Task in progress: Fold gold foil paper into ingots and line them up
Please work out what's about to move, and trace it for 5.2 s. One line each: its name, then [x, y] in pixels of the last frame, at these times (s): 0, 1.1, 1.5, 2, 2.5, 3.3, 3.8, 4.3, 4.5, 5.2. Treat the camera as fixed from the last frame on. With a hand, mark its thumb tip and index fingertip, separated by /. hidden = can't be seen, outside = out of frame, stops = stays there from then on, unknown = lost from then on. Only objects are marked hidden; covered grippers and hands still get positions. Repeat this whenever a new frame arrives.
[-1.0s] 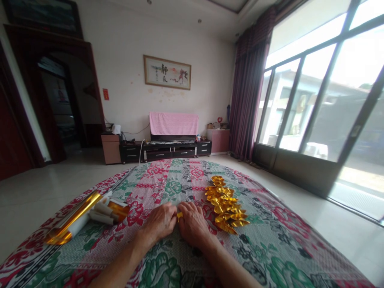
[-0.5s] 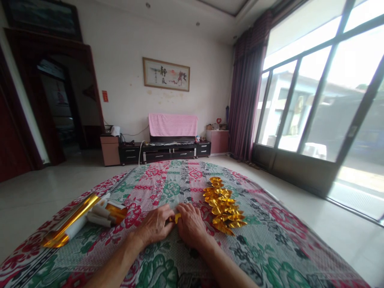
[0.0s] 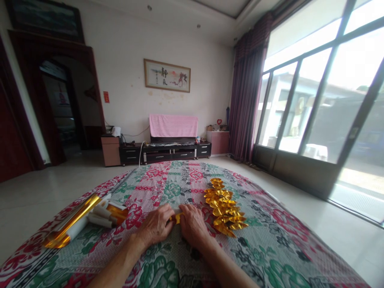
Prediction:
left hand: [173, 219]/[174, 221] [172, 219]/[175, 222] [171, 218]/[176, 222] [169, 218]/[177, 212] [169, 216]/[175, 218] [172, 217]/[175, 219] [172, 219]/[175, 219] [171, 218]/[174, 218] stops
right hand: [183, 216]/[178, 211] [183, 219]/[179, 206] [184, 214]/[181, 201] [184, 215]/[177, 211] [180, 214]/[176, 212] [178, 228]/[171, 229] [179, 227]/[171, 227] [175, 226]/[172, 227] [176, 224]/[174, 229] [177, 215]/[176, 219]

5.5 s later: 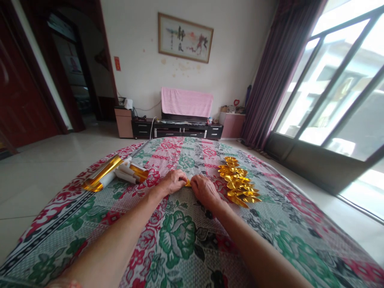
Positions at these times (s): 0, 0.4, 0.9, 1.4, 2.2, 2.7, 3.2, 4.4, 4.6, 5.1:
right hand: [192, 181]/[192, 185] [194, 179]/[193, 183] [204, 184]/[195, 183] [195, 192]/[190, 189] [195, 191]/[191, 189] [198, 188]/[187, 186] stops

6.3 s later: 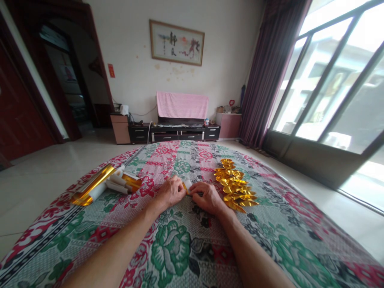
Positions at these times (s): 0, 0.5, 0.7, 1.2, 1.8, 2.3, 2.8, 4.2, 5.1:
right hand: [195, 194]/[189, 196] [196, 195]/[187, 194] [195, 196]/[185, 195] [194, 195]/[185, 196] [191, 191]/[188, 196] stops

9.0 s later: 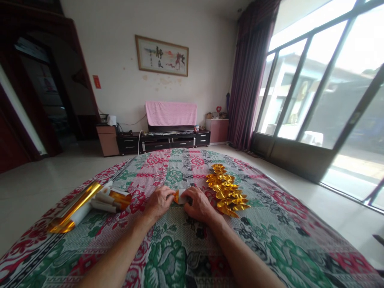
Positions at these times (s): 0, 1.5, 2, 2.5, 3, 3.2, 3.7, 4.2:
right hand: [188, 204]/[182, 200] [184, 206]/[175, 196] [183, 206]/[177, 199] stops

